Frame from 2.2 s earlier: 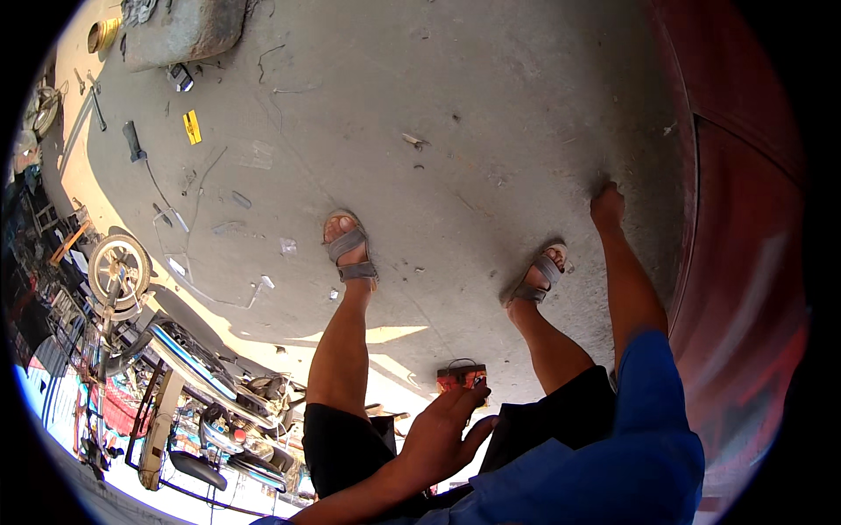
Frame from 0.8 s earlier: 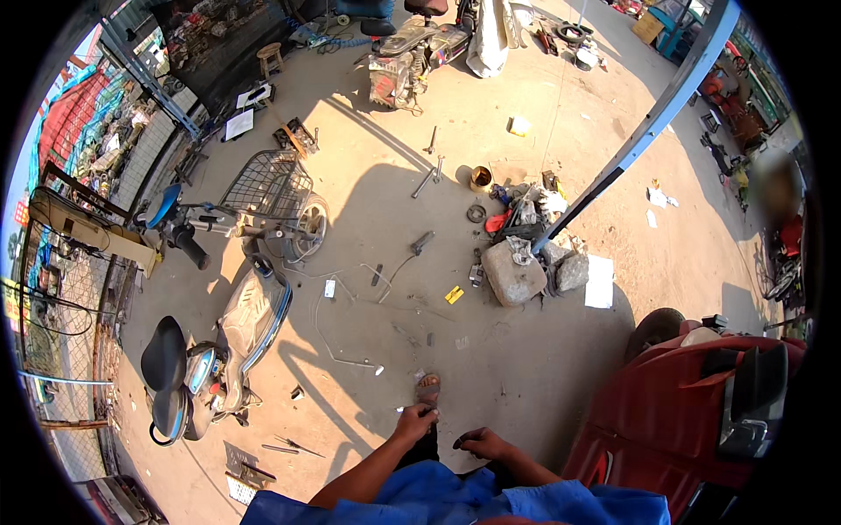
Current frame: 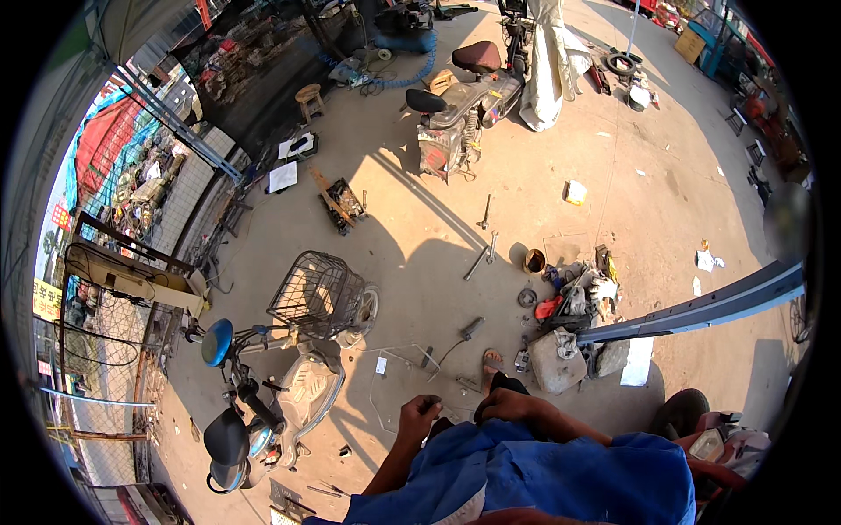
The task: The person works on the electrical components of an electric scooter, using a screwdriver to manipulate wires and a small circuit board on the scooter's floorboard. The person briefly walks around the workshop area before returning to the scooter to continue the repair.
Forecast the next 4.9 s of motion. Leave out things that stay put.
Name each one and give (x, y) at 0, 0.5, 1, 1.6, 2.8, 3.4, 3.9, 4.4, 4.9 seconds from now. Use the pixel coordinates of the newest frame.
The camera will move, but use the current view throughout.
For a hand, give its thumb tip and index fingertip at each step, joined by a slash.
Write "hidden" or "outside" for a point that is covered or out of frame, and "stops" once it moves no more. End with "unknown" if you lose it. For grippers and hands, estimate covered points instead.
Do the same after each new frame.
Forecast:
thin metal wire: (457, 408) (422, 285) (364, 186) (347, 100) (431, 43) (457, 53) (458, 67) (472, 86) (477, 91)
left hand: (438, 404)/(439, 400) (401, 290)/(401, 293) (346, 197)/(349, 202) (335, 115)/(336, 119) (400, 36)/(399, 38) (451, 26)/(448, 29) (447, 36)/(444, 36) (453, 60)/(449, 62) (465, 80)/(462, 82)
right hand: (483, 414)/(475, 418) (448, 282)/(444, 288) (381, 170)/(384, 177) (358, 91)/(359, 99) (429, 40)/(424, 44) (458, 53)/(455, 54) (459, 67)/(456, 67) (472, 85)/(471, 87) (476, 89)/(476, 91)

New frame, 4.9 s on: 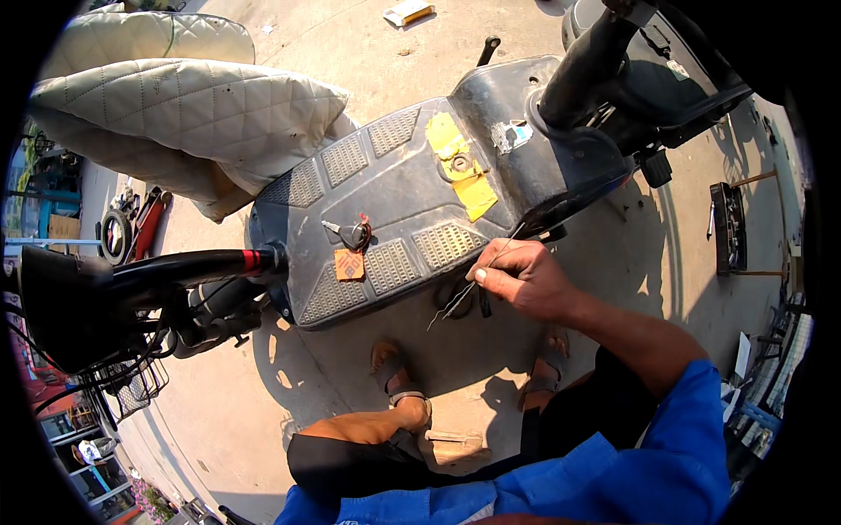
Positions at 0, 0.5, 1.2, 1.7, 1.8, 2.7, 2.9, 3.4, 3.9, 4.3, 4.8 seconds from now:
thin metal wire: (478, 273) (463, 269) (534, 163) (506, 119) (501, 115) (484, 106) (478, 105) (468, 115) (462, 112) (477, 103) (464, 97)
left hand: (370, 427)/(378, 429) (360, 402)/(367, 404) (324, 326)/(334, 313) (465, 445)/(464, 413) (460, 441)/(460, 410) (464, 423)/(460, 387) (464, 423)/(461, 388) (462, 429)/(453, 396) (465, 426)/(456, 392) (470, 416)/(462, 382) (470, 402)/(460, 366)
right hand: (479, 277)/(478, 281) (471, 269)/(470, 267) (535, 169)/(526, 176) (501, 123)/(500, 116) (497, 118)/(498, 112) (476, 110)/(480, 107) (474, 107)/(476, 106) (460, 122)/(472, 123) (457, 123)/(469, 123) (468, 117)/(476, 110) (463, 120)/(467, 111)

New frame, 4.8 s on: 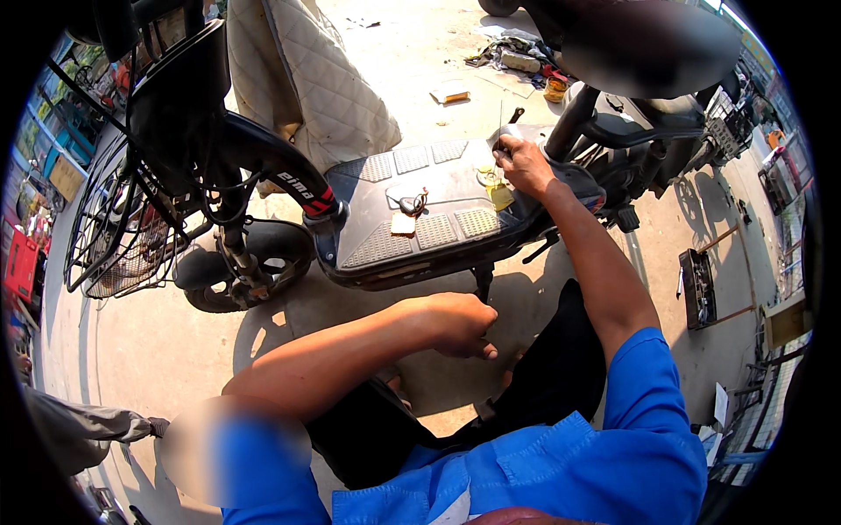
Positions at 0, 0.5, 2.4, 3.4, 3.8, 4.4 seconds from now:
thin metal wire: (499, 139) (509, 142) (500, 151) (505, 147) (510, 155) hidden
left hand: (488, 356)/(477, 330) (491, 357)/(478, 331) (484, 352)/(465, 329) (485, 350)/(471, 325) (493, 343)/(476, 324) (517, 288)/(494, 267)
right hand: (496, 153)/(499, 150) (505, 159)/(512, 155) (495, 165)/(501, 165) (499, 159)/(506, 157) (511, 153)/(516, 153) (523, 140)/(531, 144)

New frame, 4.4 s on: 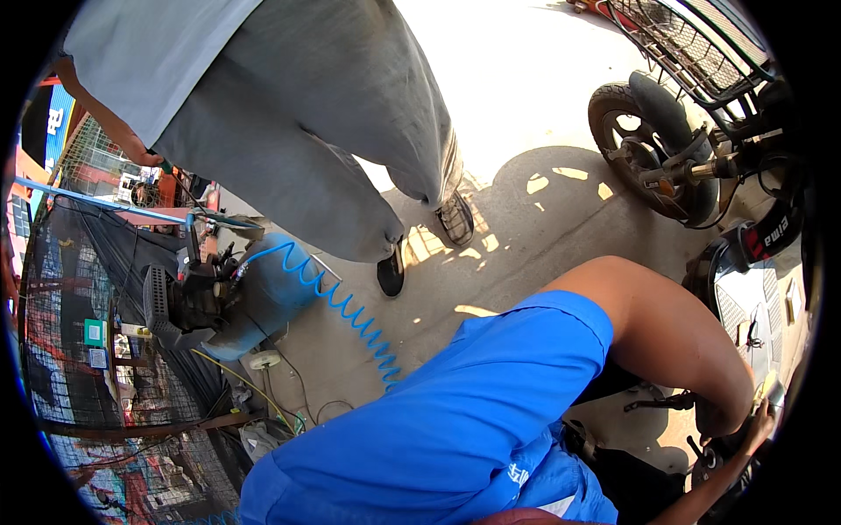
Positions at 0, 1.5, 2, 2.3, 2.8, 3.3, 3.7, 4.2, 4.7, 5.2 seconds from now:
left hand: (692, 449)/(703, 419) (709, 423)/(715, 392) (706, 430)/(713, 399) (698, 434)/(707, 403) (672, 436)/(685, 406) (680, 428)/(689, 395) (680, 423)/(694, 394) (681, 423)/(694, 393) (683, 420)/(697, 391) (686, 417)/(700, 388)

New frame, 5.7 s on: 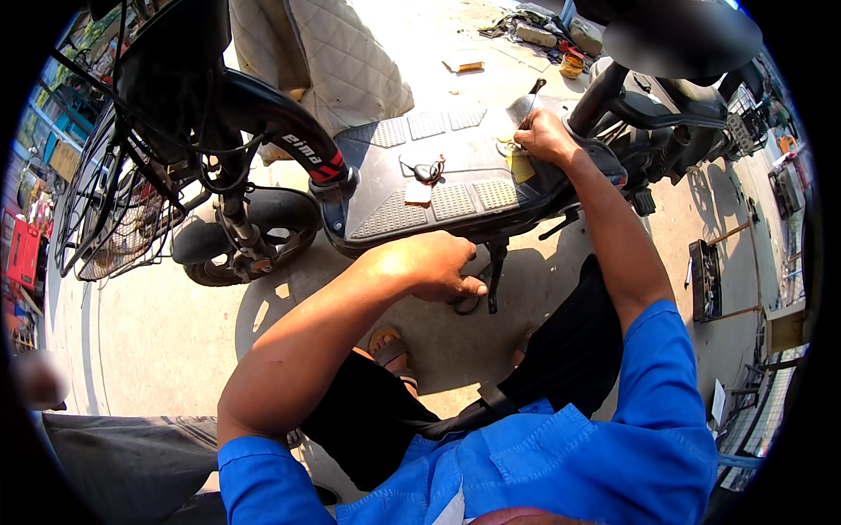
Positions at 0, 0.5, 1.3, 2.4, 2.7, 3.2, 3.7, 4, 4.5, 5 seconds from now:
thin metal wire: (528, 115) (515, 119) (513, 116) (527, 113) (529, 113) (531, 116) (505, 130) (497, 141) (500, 139) (505, 129)
left hand: (480, 295)/(464, 259) (481, 293)/(465, 257) (478, 294)/(462, 256) (479, 292)/(463, 256) (479, 290)/(464, 254) (480, 289)/(464, 253) (480, 202)/(462, 183) (484, 183)/(475, 175) (484, 174)/(481, 181) (481, 172)/(477, 177)
right hand: (517, 137)/(522, 134) (515, 135)/(523, 135) (514, 140)/(519, 134) (520, 134)/(526, 132) (517, 131)/(523, 130) (513, 134)/(516, 134) (495, 146)/(497, 154) (492, 157)/(492, 164) (507, 153)/(497, 155) (507, 135)/(503, 145)

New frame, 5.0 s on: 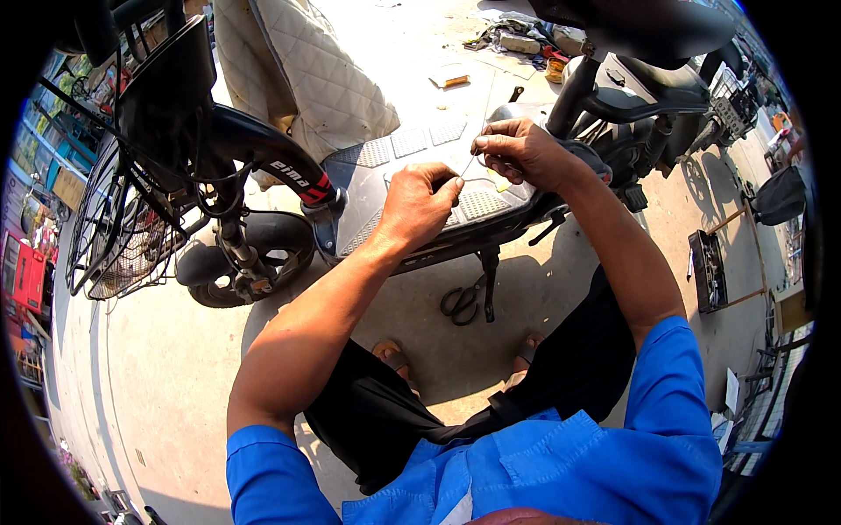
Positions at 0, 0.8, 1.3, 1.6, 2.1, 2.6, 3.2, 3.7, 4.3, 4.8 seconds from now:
thin metal wire: (478, 139) (513, 122) (508, 124) (495, 129) (511, 123) (508, 118) (504, 118) (502, 122) (494, 133) (498, 130)
left hand: (459, 183)/(457, 188) (461, 197)/(457, 199) (460, 201)/(454, 200) (459, 203)/(454, 202) (454, 206)/(449, 209) (450, 212)/(445, 214) (454, 220)/(451, 222) (459, 224)/(456, 224) (461, 228)/(458, 227) (461, 231)/(460, 228)
right hand: (480, 144)/(478, 155) (508, 134)/(505, 135) (504, 136)/(501, 138) (494, 142)/(496, 140) (505, 138)/(511, 138) (501, 143)/(507, 143) stops

